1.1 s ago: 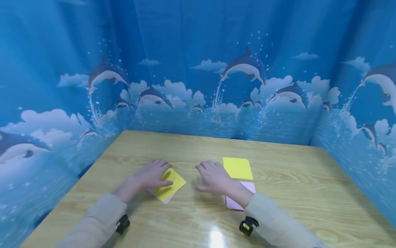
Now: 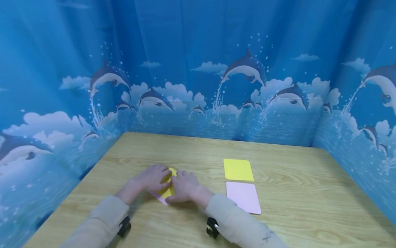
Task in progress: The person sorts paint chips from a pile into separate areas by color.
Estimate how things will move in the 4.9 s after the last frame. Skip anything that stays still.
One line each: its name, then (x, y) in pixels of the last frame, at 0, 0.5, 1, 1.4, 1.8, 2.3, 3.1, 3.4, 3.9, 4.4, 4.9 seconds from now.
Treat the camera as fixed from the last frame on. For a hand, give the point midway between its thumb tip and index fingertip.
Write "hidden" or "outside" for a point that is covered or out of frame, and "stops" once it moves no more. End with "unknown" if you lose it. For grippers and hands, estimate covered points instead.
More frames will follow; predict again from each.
yellow square paint chip: (168, 185) (173, 184) (176, 184) (177, 185) (176, 185) (176, 185) (175, 185) (175, 185) (177, 182) (186, 180) (200, 178)
left hand: (170, 179) (172, 184) (174, 184) (176, 184) (175, 184) (174, 184) (173, 184) (173, 184) (174, 182) (183, 183) (194, 182)
right hand: (169, 192) (176, 189) (179, 190) (180, 189) (181, 188) (181, 187) (178, 187) (178, 188) (181, 185) (191, 183) (205, 181)

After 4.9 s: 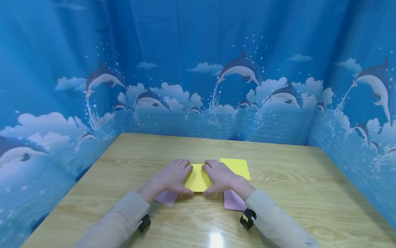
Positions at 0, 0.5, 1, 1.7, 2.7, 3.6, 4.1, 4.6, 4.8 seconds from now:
yellow square paint chip: (197, 178) (211, 171) (225, 164) (234, 162) (234, 164) stops
left hand: (192, 182) (205, 176) (219, 171) (228, 167) (232, 170) (223, 164) (209, 163) (192, 166) (185, 168)
right hand: (202, 180) (216, 175) (227, 170) (235, 166) (236, 169) (234, 164) (225, 163) (212, 166) (207, 168)

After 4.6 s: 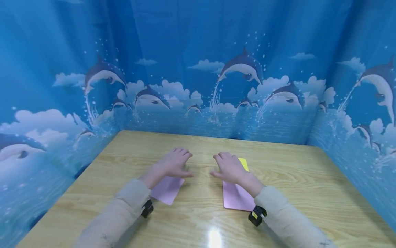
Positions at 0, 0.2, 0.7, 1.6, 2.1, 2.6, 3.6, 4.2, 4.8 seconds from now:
pink square paint chip: (166, 189) (166, 189) (166, 189) (162, 189) (166, 188) (169, 188) (169, 187) (168, 188) (173, 184)
left hand: (192, 165) (185, 167) (171, 175) (164, 182) (164, 185) (163, 186) (165, 186) (164, 186) (170, 185)
right hand: (212, 165) (207, 167) (186, 177) (167, 198) (171, 192) (176, 189) (174, 188) (173, 190) (181, 187)

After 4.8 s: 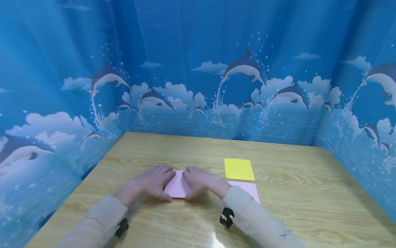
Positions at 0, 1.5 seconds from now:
pink square paint chip: (176, 184) (236, 190)
left hand: (174, 185) (227, 193)
right hand: (185, 188) (241, 194)

